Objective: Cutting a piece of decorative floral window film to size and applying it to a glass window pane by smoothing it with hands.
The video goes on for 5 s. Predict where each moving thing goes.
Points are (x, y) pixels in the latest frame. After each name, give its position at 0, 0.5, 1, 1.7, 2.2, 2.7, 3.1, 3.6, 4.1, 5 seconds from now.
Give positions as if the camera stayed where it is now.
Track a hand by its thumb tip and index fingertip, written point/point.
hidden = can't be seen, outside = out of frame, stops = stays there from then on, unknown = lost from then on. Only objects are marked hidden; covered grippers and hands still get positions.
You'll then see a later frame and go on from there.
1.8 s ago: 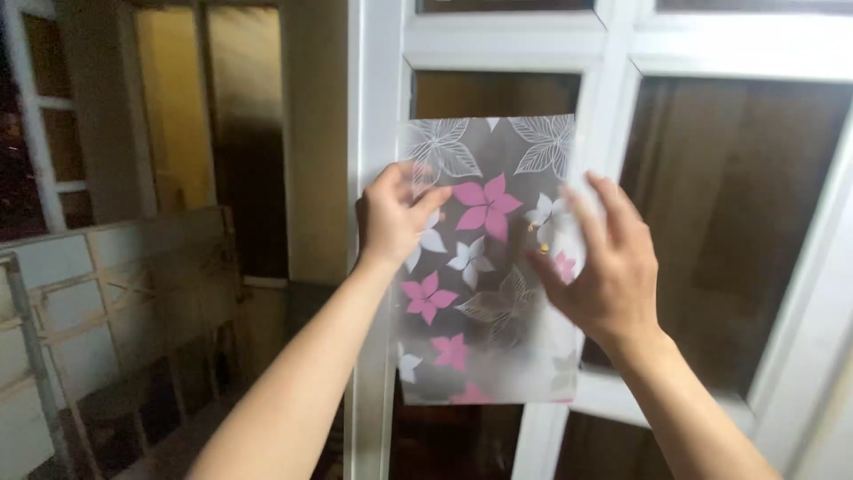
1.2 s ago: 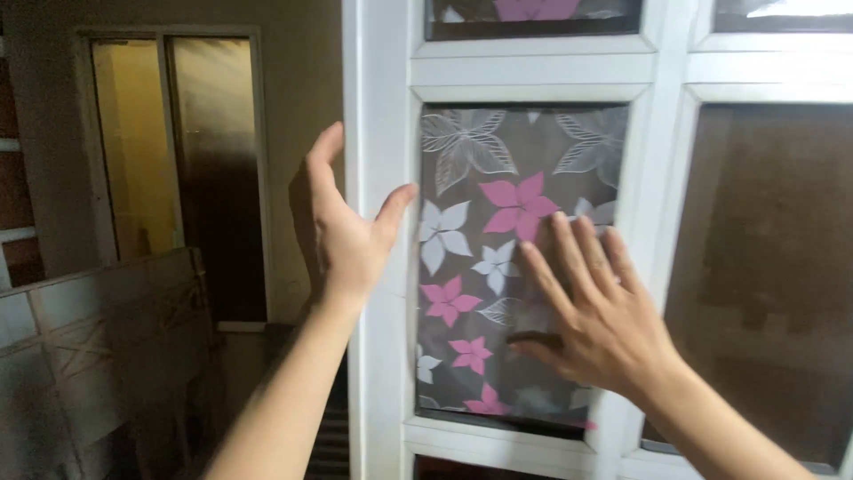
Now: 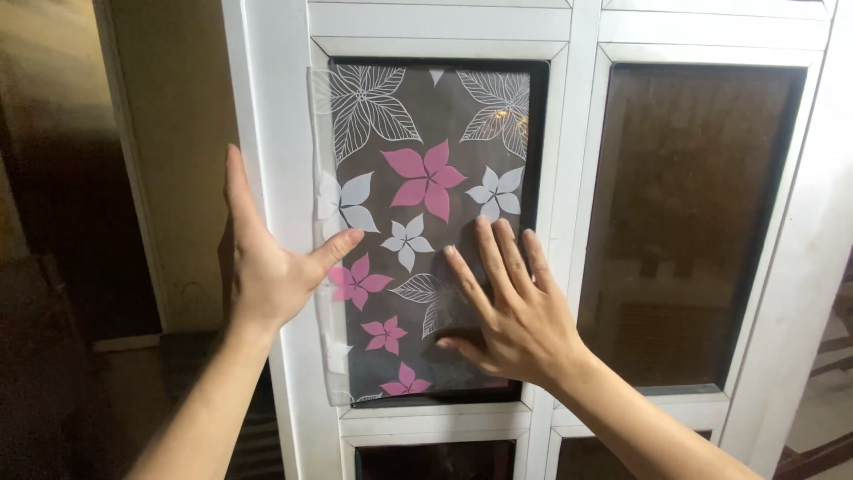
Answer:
translucent floral window film sheet: (424, 237) (424, 246) (422, 235) (440, 240) (439, 260) (444, 251) (447, 238) (446, 242) (448, 243) (438, 243)
left hand: (354, 238)/(233, 158) (354, 251)/(230, 165) (355, 243)/(224, 157) (368, 246)/(234, 158) (356, 258)/(235, 180) (358, 281)/(250, 195) (353, 284)/(252, 197) (351, 287)/(253, 201) (348, 291)/(251, 201) (341, 291)/(243, 205)
right hand: (436, 340)/(452, 247) (476, 321)/(457, 256) (442, 369)/(414, 266) (386, 307)/(393, 213) (378, 302)/(384, 215) (373, 272)/(396, 169) (372, 258)/(395, 159) (371, 261)/(395, 162) (371, 178)/(364, 111) (340, 271)/(347, 205)

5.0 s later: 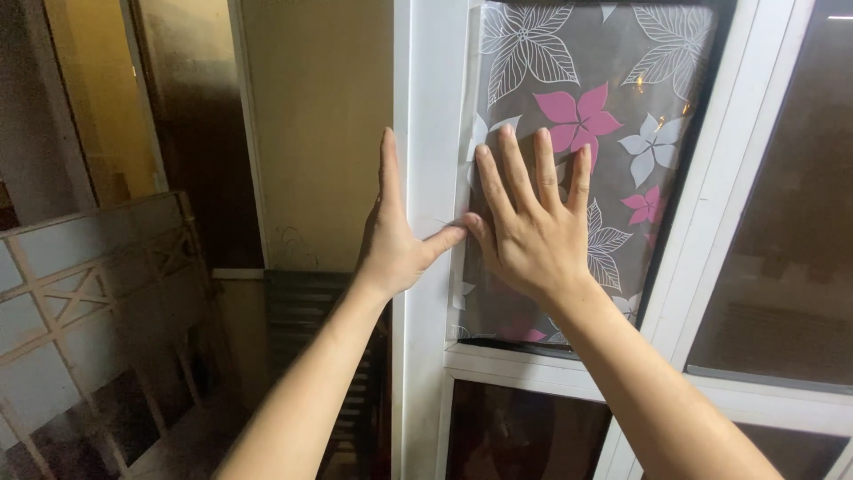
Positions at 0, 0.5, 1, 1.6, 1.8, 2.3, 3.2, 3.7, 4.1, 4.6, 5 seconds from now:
left hand: (460, 232)/(387, 139) (459, 234)/(387, 137) (457, 235)/(385, 138) (457, 234)/(385, 138) (455, 231)/(383, 137) (454, 235)/(384, 141) (461, 236)/(392, 142) (459, 239)/(389, 146) (458, 240)/(391, 148) (462, 242)/(394, 150) (463, 246)/(396, 156)
right hand: (466, 211)/(483, 145) (477, 100)/(492, 31) (478, 199)/(495, 122) (498, 224)/(527, 140) (511, 190)/(545, 100) (507, 178)/(554, 84) (510, 188)/(548, 90) (503, 197)/(540, 96) (504, 200)/(547, 95) (506, 199)/(560, 95) (509, 205)/(561, 102)

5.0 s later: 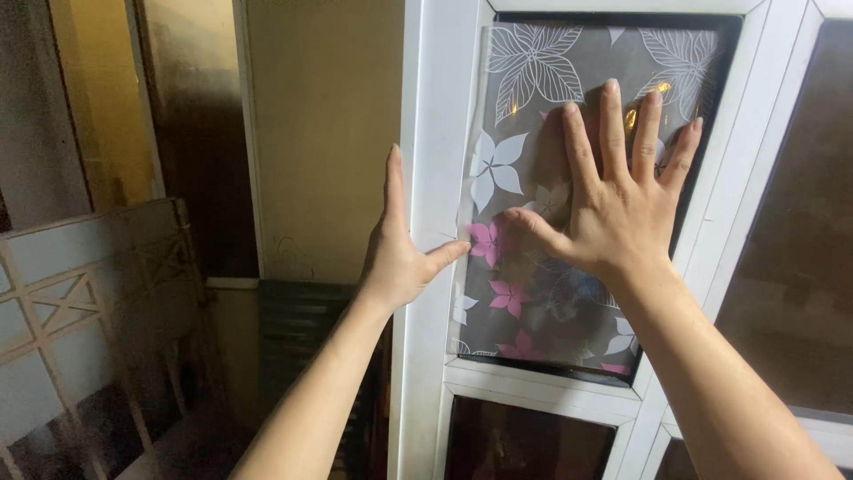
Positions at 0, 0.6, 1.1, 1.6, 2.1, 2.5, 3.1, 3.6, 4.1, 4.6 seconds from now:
translucent floral window film sheet: (576, 205) (575, 212) (571, 212) (570, 162) (610, 172) (593, 211) (592, 212) (596, 208) (573, 215) (590, 209)
left hand: (462, 251)/(395, 156) (461, 239)/(393, 159) (488, 219)/(459, 147) (459, 197)/(478, 152) (462, 322)/(483, 296) (447, 243)/(411, 242) (473, 263)/(458, 260) (475, 262)/(448, 284) (468, 265)/(439, 292) (472, 259)/(458, 267)
right hand: (510, 210)/(569, 103) (509, 214)/(568, 108) (501, 218)/(559, 114) (500, 168)/(568, 53) (533, 162)/(604, 32) (536, 211)/(592, 93) (535, 196)/(602, 89) (518, 155)/(542, 53) (519, 155)/(535, 63) (535, 222)/(578, 114)

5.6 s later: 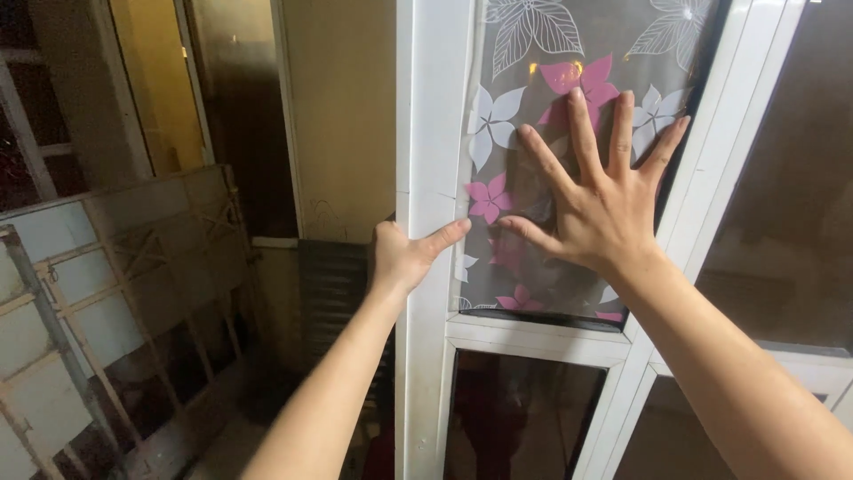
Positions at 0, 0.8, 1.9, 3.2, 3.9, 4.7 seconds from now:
translucent floral window film sheet: (569, 164) (572, 152) (561, 174) (556, 152) (530, 156) (552, 143)
left hand: (461, 228)/(439, 237) (460, 245)/(443, 240) (454, 247)/(444, 238) (457, 224)/(443, 215) (443, 229)/(428, 224) (438, 201)/(377, 175)
right hand: (499, 217)/(518, 125) (502, 223)/(522, 126) (531, 126)/(563, 36) (575, 103)/(585, 15) (541, 207)/(551, 98) (561, 242)/(553, 163)

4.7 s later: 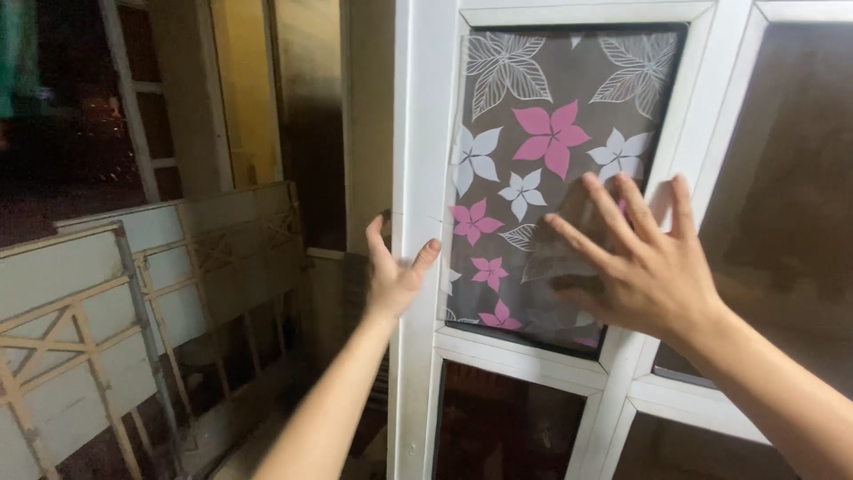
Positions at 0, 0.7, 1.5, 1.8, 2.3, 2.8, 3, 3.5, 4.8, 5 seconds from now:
translucent floral window film sheet: (549, 193) (508, 206) (600, 313) (594, 438) outside outside outside outside outside outside
left hand: (434, 246)/(381, 216) (441, 251)/(402, 240) (497, 363)/(512, 379) (525, 414)/(525, 423) (489, 479)/outside outside outside outside outside outside
right hand: (559, 298)/(550, 214) (527, 297)/(538, 210) (643, 339)/(647, 349) (659, 459)/(661, 453) outside outside outside outside outside outside

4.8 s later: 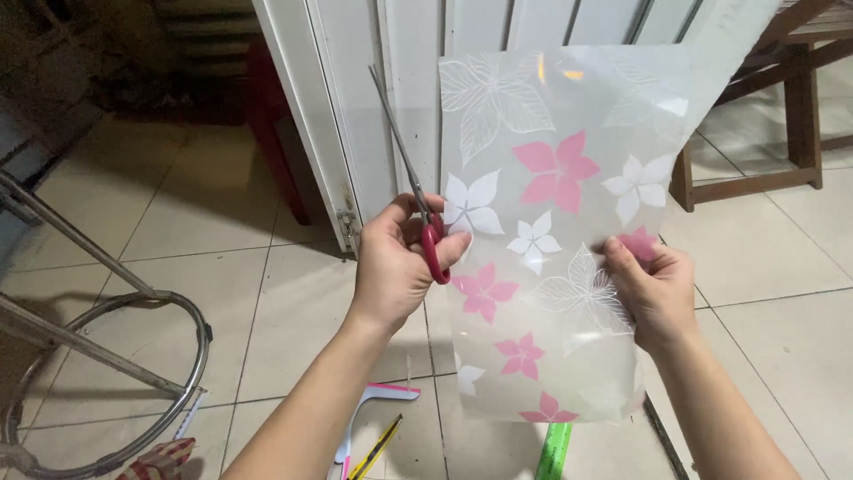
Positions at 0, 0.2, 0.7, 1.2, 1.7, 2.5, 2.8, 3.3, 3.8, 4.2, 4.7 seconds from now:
translucent floral window film sheet: (557, 240) (541, 248) (567, 239) (646, 197) (710, 186) (683, 200) (732, 192) (659, 195) (655, 166) (703, 176) (763, 150)
red-handled scissors: (420, 200) (419, 197) (428, 192) (447, 199) (465, 227) (434, 202) (413, 204) (401, 201) (417, 204) (401, 204) (466, 274)
left hand: (468, 239)/(441, 206) (466, 233)/(438, 203) (473, 239)/(458, 200) (495, 262)/(484, 219) (478, 284)/(482, 243) (455, 266)/(449, 226) (471, 261)/(459, 225) (453, 246)/(440, 211) (458, 257)/(451, 228) (462, 245)/(447, 216) (468, 346)/(467, 298)
right hand: (603, 241)/(602, 248) (572, 283)/(585, 272) (603, 250)/(607, 244) (695, 206)/(703, 193) (849, 211)/(811, 176) (784, 195)/(802, 174) outside/(833, 145) (744, 225)/(744, 203) (709, 211)/(724, 166) (763, 184)/(774, 162) outside/(850, 152)

